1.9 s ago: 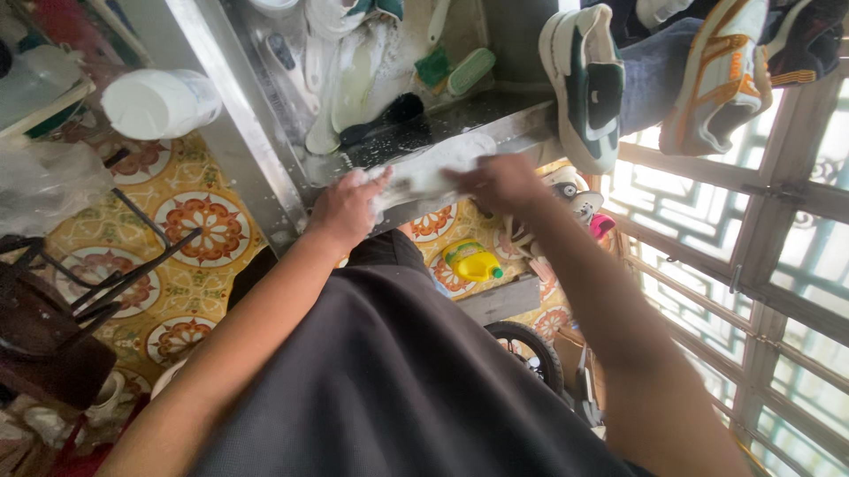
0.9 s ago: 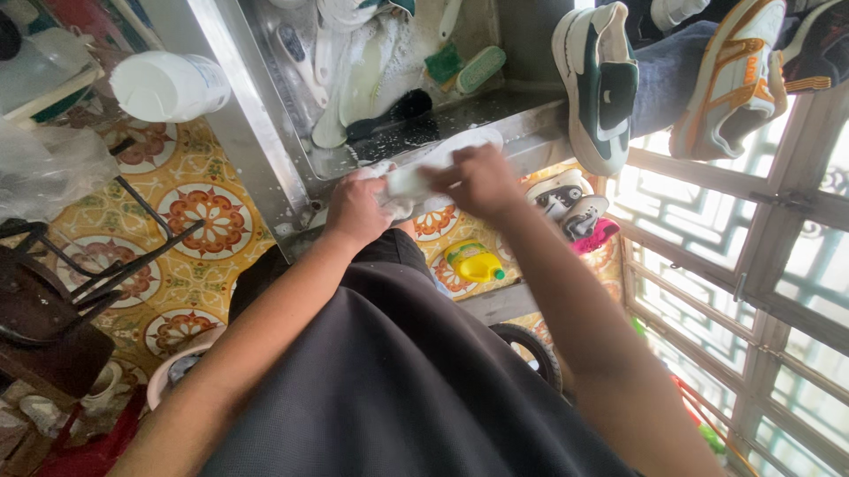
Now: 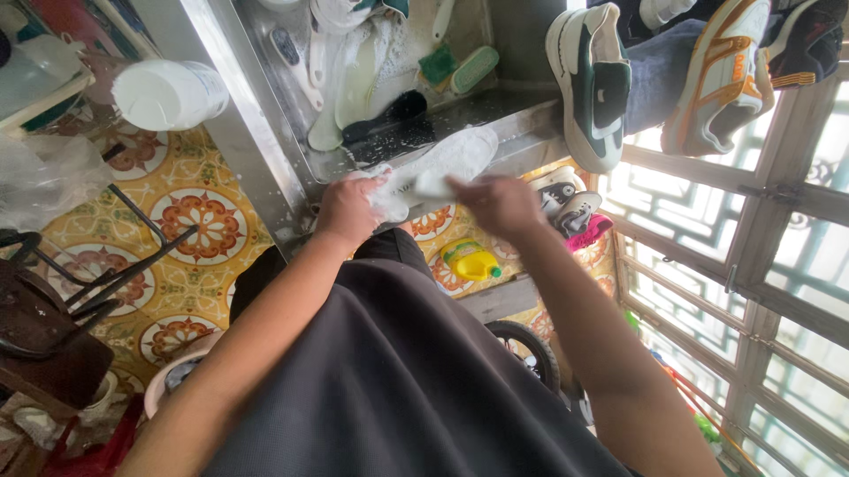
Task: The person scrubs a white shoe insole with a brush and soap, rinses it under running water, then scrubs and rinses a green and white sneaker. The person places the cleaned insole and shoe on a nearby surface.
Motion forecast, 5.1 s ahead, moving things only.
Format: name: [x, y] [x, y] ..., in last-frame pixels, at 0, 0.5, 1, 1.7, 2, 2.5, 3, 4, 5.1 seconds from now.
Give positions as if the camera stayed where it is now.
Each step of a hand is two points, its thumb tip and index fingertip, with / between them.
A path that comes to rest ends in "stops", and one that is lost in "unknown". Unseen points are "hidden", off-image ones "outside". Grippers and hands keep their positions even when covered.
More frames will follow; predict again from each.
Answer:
white Prada insole: [430, 168] [431, 174] [439, 175] [366, 72] [338, 23] [389, 16] [481, 112] [489, 223] [508, 232]
white scrub brush: [442, 187] [462, 180] [403, 214] [542, 174] [551, 151] [549, 140] [533, 112] [472, 259] [475, 276]
left hand: [386, 213]/[386, 180] [387, 213]/[383, 182] [381, 208]/[389, 178] [317, 87]/[318, 47] [315, 27]/outside [371, 34]/[360, 7] [468, 170]/[438, 118] [451, 277]/[450, 177] [448, 304]/[479, 202]
right hand: [451, 202]/[438, 190] [452, 201]/[448, 200] [420, 224]/[417, 217] [549, 192]/[550, 177] [560, 174]/[559, 154] [563, 163]/[560, 141] [490, 141]/[497, 150] [497, 271]/[496, 240] [509, 277]/[506, 257]

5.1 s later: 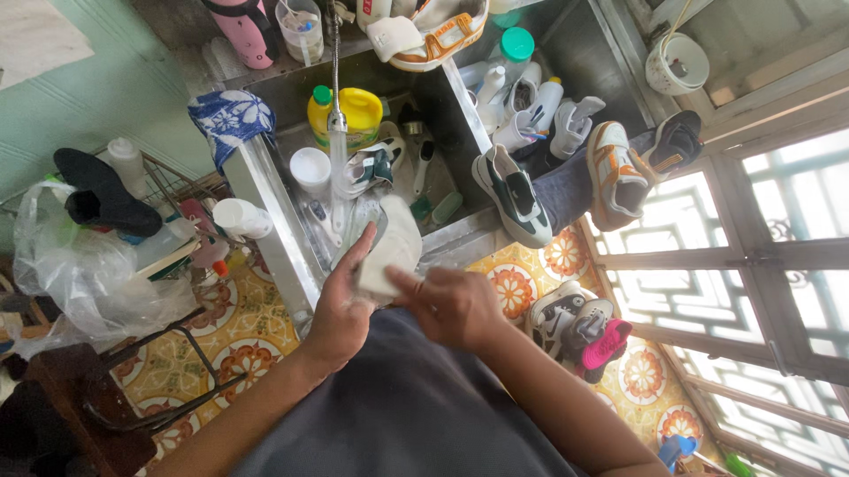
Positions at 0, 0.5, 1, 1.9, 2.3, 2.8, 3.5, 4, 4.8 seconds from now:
white Prada insole: [395, 245] [391, 256] [390, 260] [383, 245] [390, 267] [389, 271] [380, 278] [361, 240] [359, 192]
white scrub brush: [385, 280] [406, 258] [411, 253] [387, 275] [390, 276] [370, 298] [405, 261] [452, 248] [453, 201]
left hand: [367, 297]/[373, 228] [374, 292]/[364, 226] [374, 297]/[365, 228] [366, 290]/[371, 239] [370, 307]/[381, 242] [368, 304]/[374, 244] [361, 309]/[369, 245] [350, 257]/[348, 228] [343, 198]/[342, 189]
right hand: [412, 283]/[399, 262] [417, 284]/[404, 257] [412, 286]/[407, 262] [405, 293]/[397, 267] [407, 294]/[393, 268] [402, 304]/[388, 277] [404, 291]/[394, 266] [456, 263]/[458, 243] [457, 215]/[460, 195]

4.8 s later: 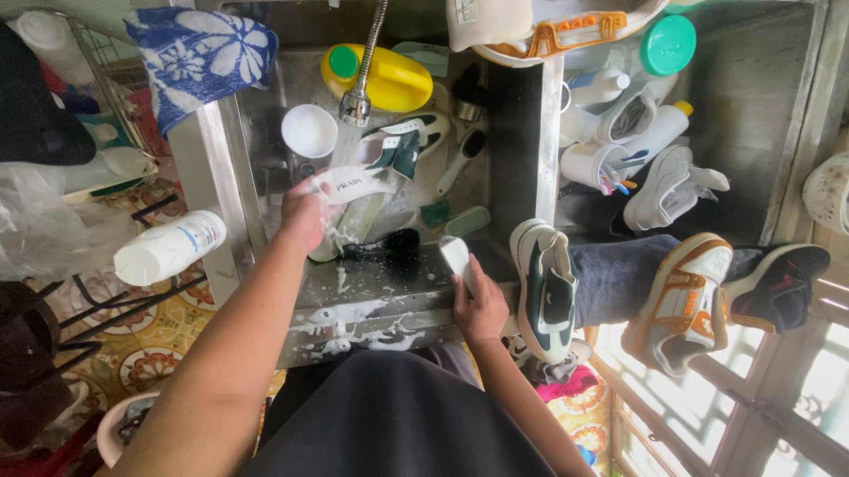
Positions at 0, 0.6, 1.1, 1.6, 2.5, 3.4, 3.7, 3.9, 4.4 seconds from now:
white Prada insole: [352, 184] [372, 219] [370, 285] [323, 386] [292, 434] outside outside outside outside
white scrub brush: [458, 260] [488, 250] [448, 283] [408, 321] [339, 453] outside outside outside outside
left hand: [327, 189]/[331, 172] [324, 220]/[340, 207] [315, 346]/[319, 313] [282, 373]/[289, 349] [263, 463]/[288, 404] outside/[294, 469] outside outside outside
right hand: [455, 279]/[470, 256] [478, 262]/[474, 274] [389, 282]/[404, 291] [361, 371]/[371, 353] outside/[336, 455] outside outside outside outside

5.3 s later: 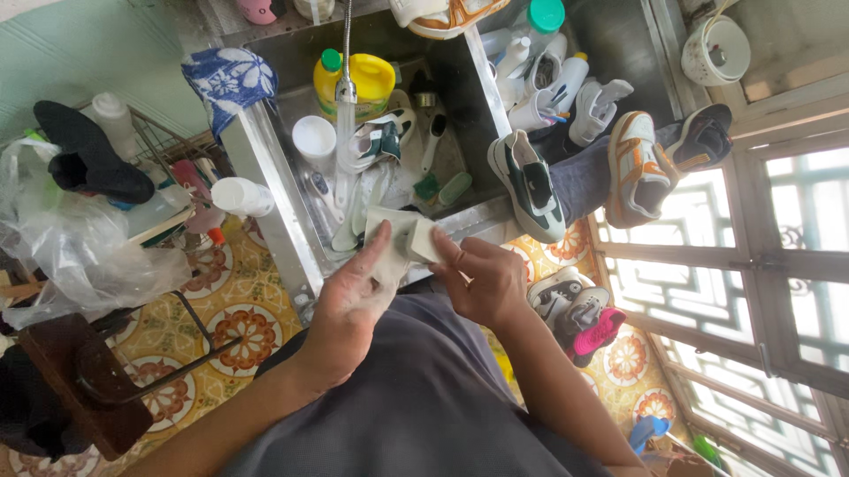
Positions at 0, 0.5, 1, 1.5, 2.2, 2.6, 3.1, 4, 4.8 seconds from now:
white Prada insole: [389, 252] [391, 240] [401, 246] [400, 241] [399, 242] [408, 252] [405, 229] [392, 248] [408, 245]
white scrub brush: [426, 244] [415, 254] [391, 291] [407, 271] [441, 226] [455, 228] [504, 215] [426, 250] [405, 274]
left hand: [391, 288]/[391, 227] [382, 328]/[391, 224] [378, 330]/[397, 228] [377, 331]/[396, 232] [343, 265]/[395, 233] [399, 276]/[407, 242] [378, 260]/[355, 224] [384, 295]/[394, 215] [407, 300]/[400, 213]
right hand: [429, 275]/[426, 239] [425, 283]/[418, 247] [415, 303]/[404, 267] [428, 286]/[419, 249] [449, 261]/[448, 222] [458, 230]/[435, 244] [451, 230]/[468, 222] [433, 274]/[427, 247] [423, 289]/[416, 264]

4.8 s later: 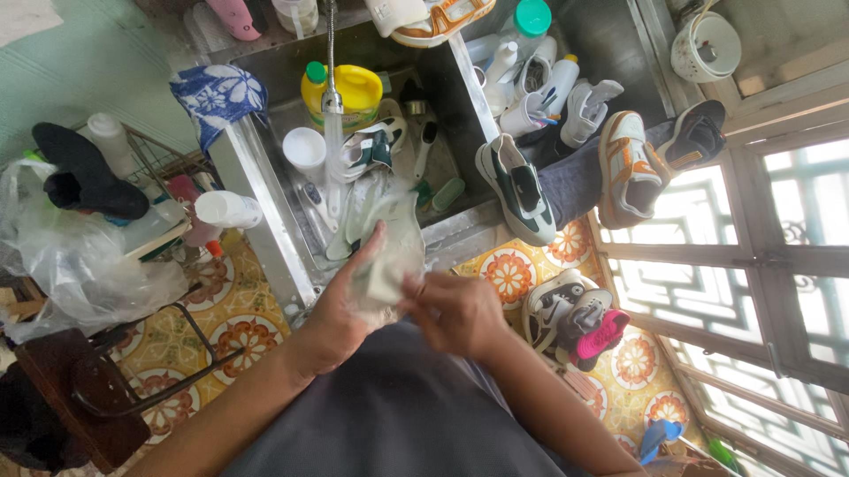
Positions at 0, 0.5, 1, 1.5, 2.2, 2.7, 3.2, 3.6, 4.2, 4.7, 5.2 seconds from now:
white Prada insole: [391, 254] [392, 250] [376, 253] [378, 259] [374, 234] [347, 223] [370, 200] [375, 206] stops
white scrub brush: [387, 284] [382, 289] [396, 267] [417, 235] [440, 204] [432, 210] [434, 208] [436, 206] [441, 179] [421, 181] [412, 262]
green and white sneaker: [371, 147] [371, 147] [371, 147] [371, 147] [371, 147] [371, 147] [371, 147] [379, 154] [410, 170] [371, 193] [332, 229]
left hand: [391, 309]/[383, 222] [396, 309]/[377, 225] [394, 305]/[379, 223] [387, 308]/[381, 222] [382, 273]/[371, 213] [352, 232]/[343, 205] [358, 190]/[348, 194] [360, 186]/[356, 176] [415, 219]/[411, 218] [339, 215]/[377, 218] [325, 284]/[330, 248]
right hand: [406, 298]/[399, 273] [408, 300]/[399, 274] [413, 286]/[407, 262] [421, 270]/[419, 248] [443, 220]/[447, 205] [443, 225]/[441, 202] [442, 221]/[440, 195] [444, 219]/[446, 191] [417, 202]/[422, 207] [397, 233]/[391, 197] [445, 292]/[442, 269]

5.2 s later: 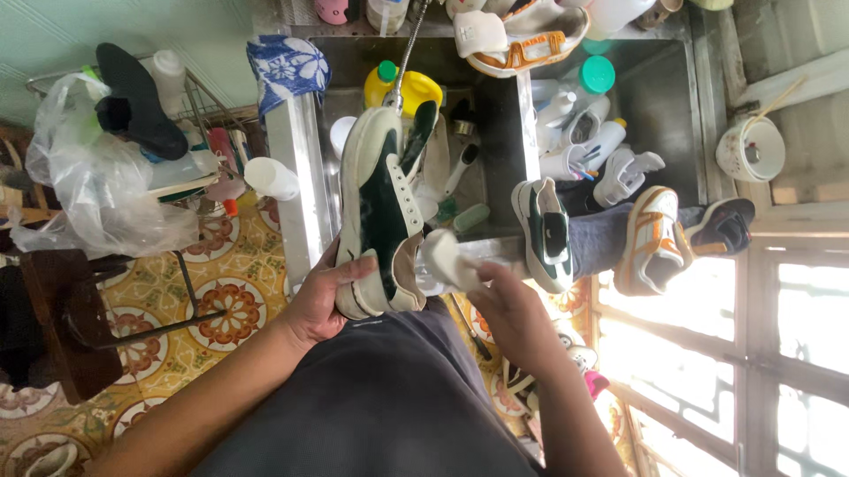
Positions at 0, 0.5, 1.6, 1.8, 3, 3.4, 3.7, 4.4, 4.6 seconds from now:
white scrub brush: [448, 261] [425, 293] [395, 314] [388, 304] [393, 318] [437, 283] [429, 269] [439, 330] hidden
green and white sneaker: [382, 212] [398, 232] [392, 226] [383, 217] [392, 220] [350, 187] [372, 204] [323, 212] [416, 252]
left hand: [367, 260]/[374, 229] [378, 301]/[386, 238] [360, 297]/[364, 203] [360, 293]/[367, 208] [351, 307]/[360, 207] [322, 296]/[323, 189] [334, 315]/[340, 223] [317, 350]/[350, 292] [333, 350]/[340, 255]
right hand: [472, 297]/[475, 275] [443, 307]/[422, 284] [401, 335]/[396, 322] [398, 301]/[388, 312] [405, 329]/[398, 314] [455, 311]/[453, 290] [444, 296]/[436, 278] [442, 353]/[446, 330] [418, 365]/[414, 347]

